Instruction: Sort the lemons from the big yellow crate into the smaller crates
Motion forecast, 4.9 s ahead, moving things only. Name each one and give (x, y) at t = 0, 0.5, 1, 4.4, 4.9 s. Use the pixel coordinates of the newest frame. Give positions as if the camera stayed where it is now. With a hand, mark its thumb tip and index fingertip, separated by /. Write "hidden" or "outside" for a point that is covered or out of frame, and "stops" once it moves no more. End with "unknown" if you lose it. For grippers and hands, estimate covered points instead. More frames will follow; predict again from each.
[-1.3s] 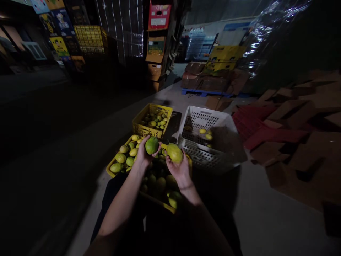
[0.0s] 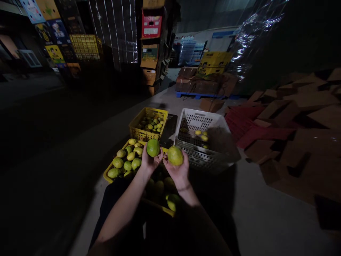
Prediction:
yellow lemon: (175, 156) (177, 153) (178, 151) (199, 125) hidden
left hand: (149, 143)/(155, 141) (151, 141)/(158, 142) (157, 144)/(151, 138) (133, 171)/(132, 169) (140, 169)/(142, 163)
right hand: (180, 149)/(175, 150) (180, 149)/(178, 147) (171, 152)/(178, 145) (194, 151)/(193, 147) (196, 156)/(196, 152)

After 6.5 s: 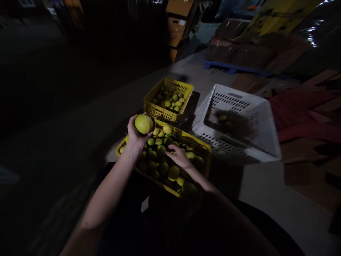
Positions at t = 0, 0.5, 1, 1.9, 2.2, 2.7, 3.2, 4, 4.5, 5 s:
large yellow-green lemon: (143, 124) (145, 118) (142, 125) (156, 152) (160, 153) (154, 145) (166, 142) (180, 150) (173, 150) (168, 155)
small green lemon: hidden hidden (168, 150) (227, 178) (218, 179) (203, 149) (187, 152) (196, 158) (193, 156) hidden
left hand: (138, 115)/(144, 113) (139, 109)/(144, 106) (134, 114)/(140, 114) (157, 143)/(161, 141) (161, 146)/(163, 143) (154, 137)/(157, 137) (167, 140)/(167, 136) (185, 164)/(181, 140) (174, 142)/(178, 149) (162, 146)/(166, 145)

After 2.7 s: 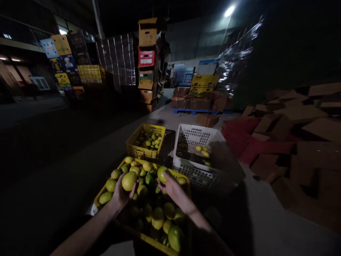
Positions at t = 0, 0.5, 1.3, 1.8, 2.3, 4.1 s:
large yellow-green lemon: (129, 181) (136, 174) (143, 177) (143, 181) (140, 188) (162, 176)
small green lemon: (163, 174) (153, 180) (159, 183) (155, 182) hidden (138, 169)
left hand: (128, 172)/(132, 171) (136, 172)/(137, 169) (147, 189)/(144, 169) (143, 173)/(147, 179) (135, 179)/(138, 178) (138, 163)/(141, 168)
right hand: (162, 169)/(160, 174) (149, 186)/(152, 177) (154, 190)/(158, 177) (159, 173)/(153, 188) unknown

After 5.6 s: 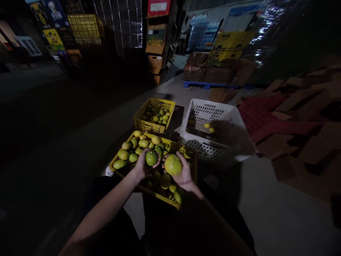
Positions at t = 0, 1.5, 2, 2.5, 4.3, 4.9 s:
large yellow-green lemon: (173, 165) (198, 163) hidden hidden hidden hidden
bumpy green lemon: hidden hidden hidden hidden (170, 163) (199, 156)
right hand: (174, 152)/(168, 157) (200, 153)/(195, 153) unknown

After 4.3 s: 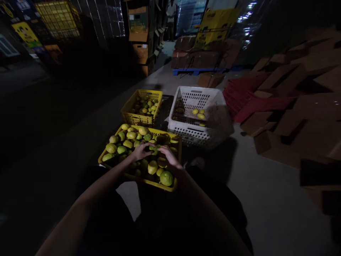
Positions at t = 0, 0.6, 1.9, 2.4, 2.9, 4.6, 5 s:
bumpy green lemon: (153, 149) (177, 139) (163, 138) (164, 131) (158, 136) (144, 136) (146, 141)
large light green lemon: (166, 178) (167, 177) (143, 135) (151, 128) (145, 137) (127, 132) (121, 135)
left hand: (152, 153)/(155, 148) (168, 181)/(168, 171) (137, 126)/(146, 122) (144, 124)/(150, 118) (141, 128)/(149, 132) (123, 130)/(131, 128) (119, 128)/(130, 132)
right hand: (158, 148)/(160, 146) (179, 131)/(174, 134) (163, 131)/(162, 132) (170, 126)/(167, 124) (159, 134)/(156, 133) (148, 135)/(146, 136) (146, 135)/(146, 138)

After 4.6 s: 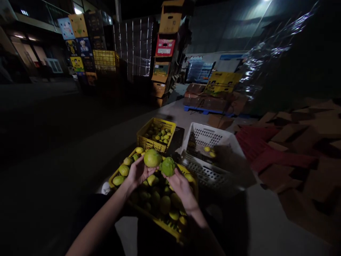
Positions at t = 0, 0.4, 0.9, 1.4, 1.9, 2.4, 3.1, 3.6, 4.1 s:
bumpy green lemon: (168, 167) (168, 172) (176, 179) (180, 180) (187, 185) (181, 174) (170, 168) (161, 163) (161, 164)
large light green lemon: (152, 159) (147, 161) (158, 170) (159, 168) (167, 175) (160, 165) (168, 181) (182, 174) (181, 173)
left hand: (147, 155)/(154, 155) (143, 153)/(153, 159) (154, 159)/(161, 162) (156, 160)/(162, 161) (167, 161)/(171, 164) (157, 158)/(162, 157) (167, 165)/(167, 168) (168, 172)/(161, 157) (162, 161)/(160, 151)
right hand: (173, 166)/(169, 167) (171, 166)/(167, 169) (182, 167)/(174, 172) (184, 168)/(178, 172) (189, 171)/(182, 177) (186, 168)/(183, 169) (159, 191)/(168, 169) (171, 179)/(185, 166) (177, 177)/(178, 170)

